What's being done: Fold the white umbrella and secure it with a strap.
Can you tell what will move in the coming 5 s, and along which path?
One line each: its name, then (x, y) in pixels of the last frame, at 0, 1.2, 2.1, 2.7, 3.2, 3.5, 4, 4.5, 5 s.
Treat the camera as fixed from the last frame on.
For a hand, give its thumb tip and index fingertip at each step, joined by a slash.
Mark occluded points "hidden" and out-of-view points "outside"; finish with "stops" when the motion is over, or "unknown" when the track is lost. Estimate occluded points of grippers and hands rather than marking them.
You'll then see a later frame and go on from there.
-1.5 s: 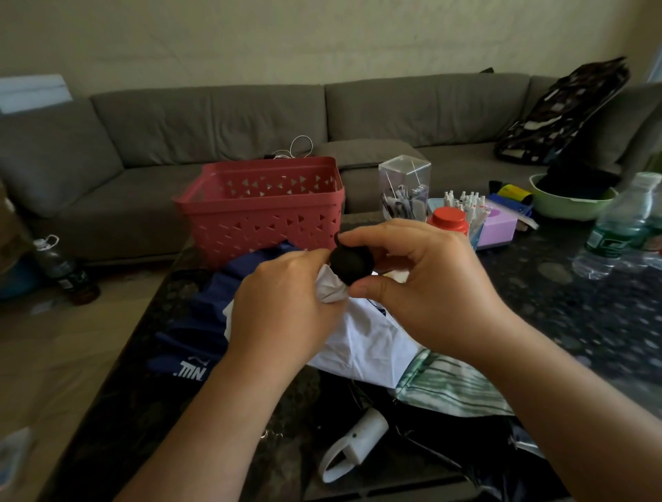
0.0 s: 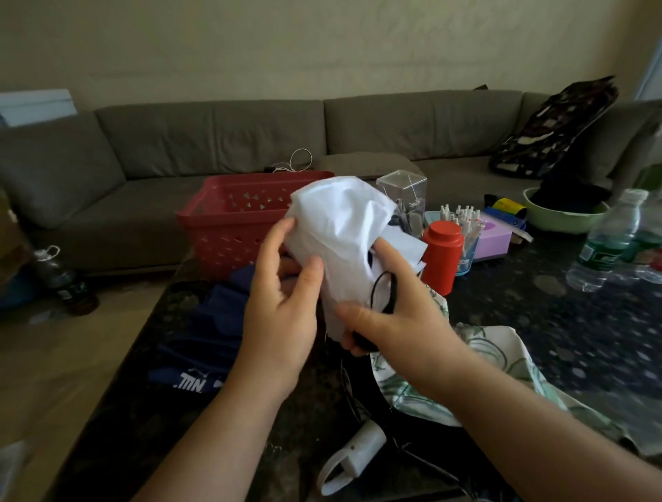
white folding umbrella: (343, 259) (331, 294) (378, 320) (298, 272) (342, 251) (384, 240) (362, 230) (333, 262) (315, 245)
left hand: (318, 258)/(303, 218) (288, 261)/(281, 206) unknown
right hand: (339, 303)/(345, 243) (367, 240)/(356, 218) (403, 195)/(383, 168) (333, 261)/(339, 247) (357, 251)/(343, 256) (415, 219)/(374, 232) (376, 233)/(334, 241) (354, 262)/(360, 238) (321, 256)/(348, 232)

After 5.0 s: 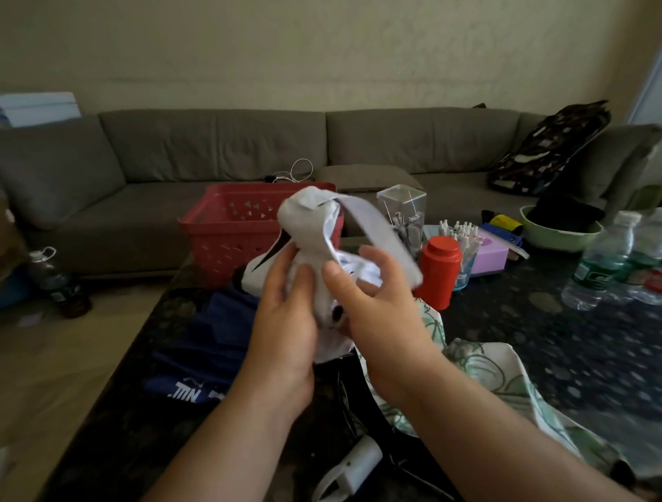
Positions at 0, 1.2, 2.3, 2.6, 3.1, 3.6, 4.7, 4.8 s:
white folding umbrella: (319, 259) (339, 262) (328, 290) (329, 289) (301, 264) (327, 280) (387, 329) (389, 337)
left hand: (312, 259)/(308, 231) (291, 252)/(279, 216) (296, 259)/(297, 235) (286, 254)/(292, 228) (270, 231)/(277, 207) (318, 275)/(273, 188) (397, 345)/(370, 231) (407, 342)/(394, 245)
right hand: (324, 270)/(351, 247) (389, 251)/(373, 242) (374, 264)/(393, 244) (369, 274)/(383, 270) (337, 308)/(354, 319) (367, 253)/(367, 224) (359, 305)/(363, 295) (354, 308)/(376, 309)

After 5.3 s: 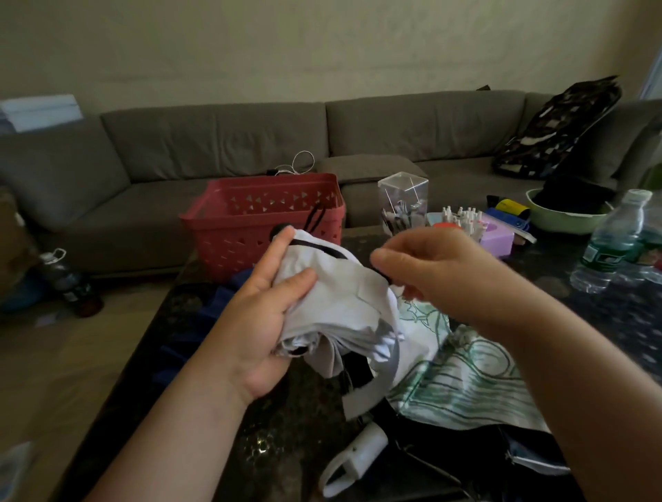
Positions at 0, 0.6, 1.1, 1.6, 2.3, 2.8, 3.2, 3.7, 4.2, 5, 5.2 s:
white folding umbrella: (331, 295) (324, 293) (316, 287) (331, 291) (325, 297) (339, 303) (357, 322) (372, 335) (310, 295) (324, 290) (328, 292)
left hand: (312, 271)/(298, 220) (308, 265)/(293, 220) (304, 266)/(282, 212) (344, 316)/(313, 208) (331, 325)/(310, 211) (349, 321)/(325, 228) (368, 342)/(347, 238) (385, 325)/(353, 238) (291, 265)/(294, 256) (294, 253)/(317, 253) (300, 253)/(308, 248)
right hand: (375, 253)/(376, 265) (365, 258)/(359, 234) (359, 270)/(359, 237) (356, 252)/(353, 225) (345, 263)/(351, 291) (362, 244)/(351, 259) (332, 280)/(342, 293) (339, 280)/(348, 295) (348, 274)/(346, 257) (371, 240)/(342, 211) (367, 223)/(370, 210)

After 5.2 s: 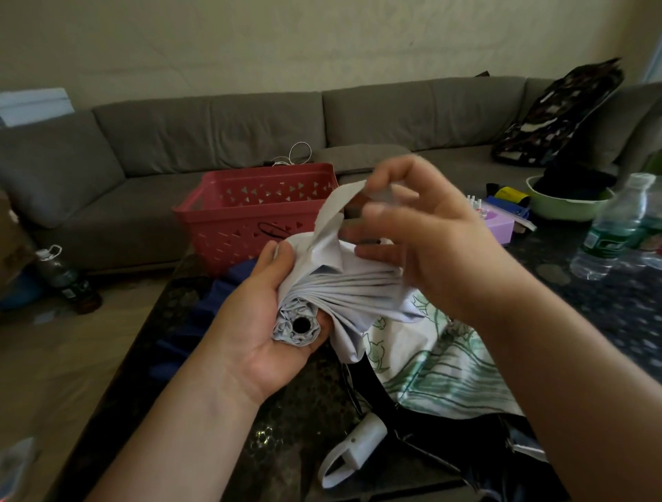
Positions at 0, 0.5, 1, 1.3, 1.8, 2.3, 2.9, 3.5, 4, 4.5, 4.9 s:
white folding umbrella: (323, 282) (308, 260) (311, 257) (322, 281) (329, 287) (344, 295) (328, 279) (295, 255) (293, 250) (315, 247) (330, 251)
left hand: (294, 242)/(302, 237) (293, 238)/(270, 173) (312, 252)/(275, 167) (317, 261)/(299, 191) (314, 267)/(308, 202) (354, 293)/(335, 218) (303, 240)/(308, 194) (255, 223)/(256, 199) (277, 230)/(255, 193) (306, 242)/(295, 200) (330, 256)/(320, 214)
right hand: (361, 208)/(364, 195) (371, 249)/(352, 240) (386, 284)/(347, 254) (368, 299)/(336, 282) (377, 297)/(353, 298) (396, 316)/(391, 313) (376, 289)/(380, 273) (331, 267)/(341, 271) (333, 256)/(350, 265) (385, 207)/(380, 214) (367, 250)/(367, 244)

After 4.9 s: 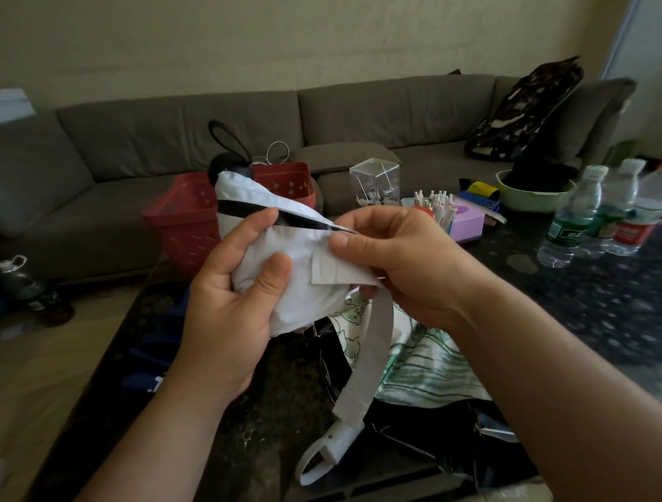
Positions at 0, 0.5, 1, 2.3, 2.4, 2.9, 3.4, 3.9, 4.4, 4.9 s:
white folding umbrella: (293, 250) (280, 252) (287, 264) (301, 273) (299, 273) (299, 279) (297, 283) (306, 279) stops
left hand: (291, 255)/(279, 214) (286, 254)/(266, 199) (315, 265)/(264, 194) (323, 280)/(295, 212) (327, 275)/(266, 205) (336, 280)/(288, 236) (331, 298)/(277, 245) (328, 300)/(279, 238) (320, 303)/(271, 237) (327, 296)/(303, 272)
right hand: (330, 247)/(331, 242) (334, 246)/(339, 260) (307, 266)/(307, 251) (322, 245)/(330, 253) (320, 244)/(326, 252) (302, 248)/(320, 258) (307, 252)/(316, 263) (318, 240)/(323, 255) (306, 237)/(306, 252) (308, 236)/(314, 253)

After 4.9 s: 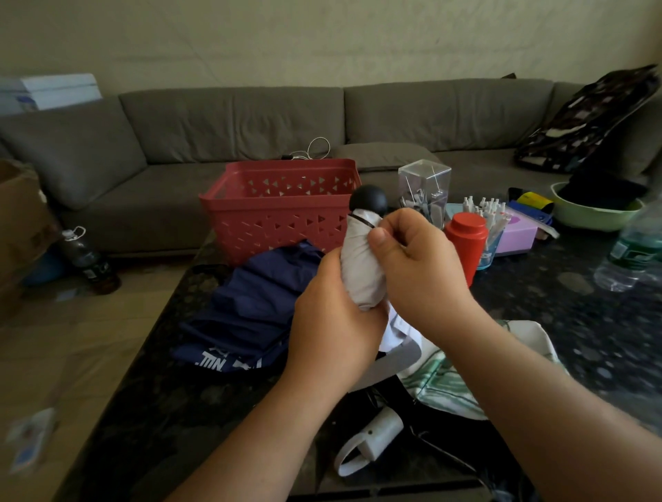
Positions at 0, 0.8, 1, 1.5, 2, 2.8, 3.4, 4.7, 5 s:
white folding umbrella: (363, 274) (374, 287) (378, 291) (369, 285) (364, 280) (377, 280) (362, 289) (364, 286) (368, 279)
left hand: (384, 293)/(362, 266) (419, 327)/(363, 222) (371, 272)/(364, 223) (363, 259)/(338, 206) (369, 261)/(341, 203) (380, 283)/(353, 209) (374, 289)/(344, 205) (378, 304)/(354, 208) (387, 298)/(361, 190)
right hand: (371, 231)/(379, 248) (380, 245)/(382, 260) (382, 241)/(399, 261) (379, 247)/(386, 276) (379, 249)/(391, 274) (382, 238)/(403, 264) (369, 253)/(376, 273) (378, 274)/(392, 277) (378, 272)/(408, 277)

